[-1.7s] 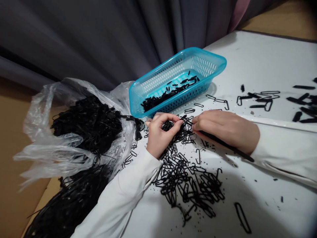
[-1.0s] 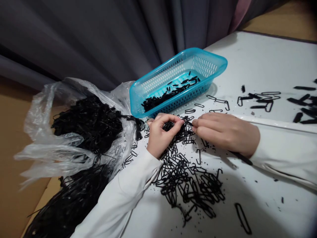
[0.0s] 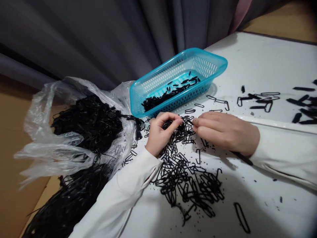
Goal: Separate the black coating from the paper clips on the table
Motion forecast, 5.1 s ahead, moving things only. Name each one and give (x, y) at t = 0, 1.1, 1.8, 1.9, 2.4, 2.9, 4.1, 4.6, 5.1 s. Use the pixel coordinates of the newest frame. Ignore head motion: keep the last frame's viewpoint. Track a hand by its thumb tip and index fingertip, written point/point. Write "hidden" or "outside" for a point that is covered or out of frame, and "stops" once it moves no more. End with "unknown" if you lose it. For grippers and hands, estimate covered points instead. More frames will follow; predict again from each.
black tweezers: (234, 153) (217, 138) (210, 129) (214, 133) (216, 125) (216, 136) (214, 139) (212, 145) (213, 144)
left hand: (181, 120)/(180, 122) (181, 120)/(178, 122) (168, 131)/(170, 129) (168, 132)/(169, 128) (166, 123)/(167, 125) (174, 122)/(179, 118) (180, 125)/(176, 126) stops
right hand: (200, 132)/(197, 139) (201, 124)/(200, 131) (199, 126)/(197, 131) (198, 126)/(195, 129) (193, 122)/(194, 122) (193, 130)/(193, 128) (192, 131)/(192, 132) (192, 134)/(190, 135) (192, 134)/(190, 136)

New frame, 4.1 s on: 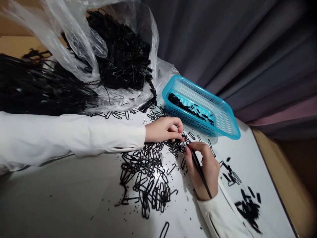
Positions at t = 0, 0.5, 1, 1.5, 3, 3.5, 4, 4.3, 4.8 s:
black tweezers: (199, 169) (195, 172) (196, 171) (193, 170) (193, 173) (194, 173) (196, 173) (194, 172) (193, 172)
right hand: (189, 150)/(189, 150) (187, 151)/(187, 151) (187, 152)/(187, 151) (186, 153)/(185, 151) (186, 155)/(183, 156) (186, 155)/(183, 156) (188, 154)/(186, 156) (186, 155)/(185, 156) (185, 157)/(183, 154)

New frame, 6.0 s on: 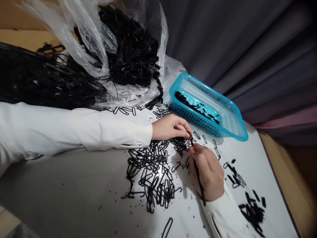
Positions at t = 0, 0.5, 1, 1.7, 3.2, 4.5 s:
black tweezers: (198, 173) (198, 173) (202, 169) (205, 173) (210, 171) (209, 171)
right hand: (191, 155)/(187, 154) (192, 152)/(188, 153) (195, 150)/(194, 146) (195, 152)/(198, 154) (195, 154)/(199, 149) (197, 151)/(200, 150)

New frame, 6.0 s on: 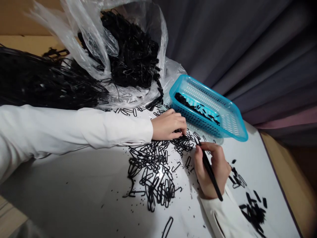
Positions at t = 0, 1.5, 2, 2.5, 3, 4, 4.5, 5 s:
black tweezers: (209, 169) (206, 166) (205, 167) (205, 168) (199, 167) (200, 169) (199, 165) (198, 161)
small black coated clip: hidden (186, 131) (187, 133) stops
left hand: (182, 135)/(183, 135) (185, 133)/(189, 127) (187, 135)/(188, 130) (186, 135)/(188, 131) stops
right hand: (198, 149)/(200, 149) (196, 149)/(195, 147) (194, 149)/(196, 147) (194, 149)/(196, 147) (191, 150)/(190, 148) (193, 150)/(190, 147) unknown

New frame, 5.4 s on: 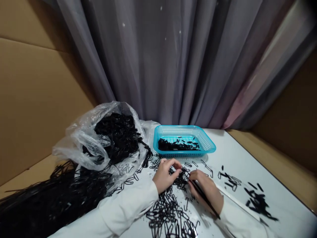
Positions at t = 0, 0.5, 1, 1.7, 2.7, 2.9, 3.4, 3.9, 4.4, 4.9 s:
black tweezers: (203, 195) (203, 194) (200, 198) (202, 196) (204, 193) (206, 189) (208, 180) (209, 183) (208, 185) (208, 186)
right hand: (192, 181)/(189, 182) (192, 181)/(190, 181) (188, 183)/(186, 183) (192, 184)/(189, 184) (192, 183)/(190, 183) (192, 181)/(191, 179) (194, 174)/(194, 170) (194, 175)/(196, 168) (194, 178)/(195, 170) (193, 179)/(194, 170)

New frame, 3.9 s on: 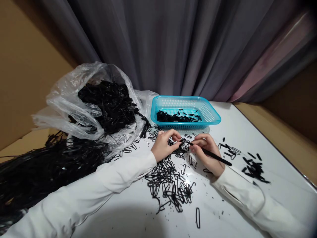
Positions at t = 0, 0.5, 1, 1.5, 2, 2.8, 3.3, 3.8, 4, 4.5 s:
black tweezers: (209, 153) (207, 154) (206, 155) (207, 156) (206, 155) (206, 156) (206, 158) (205, 159) (205, 158) (203, 162)
right hand: (193, 145)/(196, 139) (192, 148)/(194, 141) (191, 149)/(193, 141) (191, 149)/(193, 142) (191, 148)/(193, 141) (192, 149)/(195, 142) (192, 150)/(193, 150) (191, 151)/(192, 151) (191, 151)/(192, 151) (192, 153)/(189, 155)

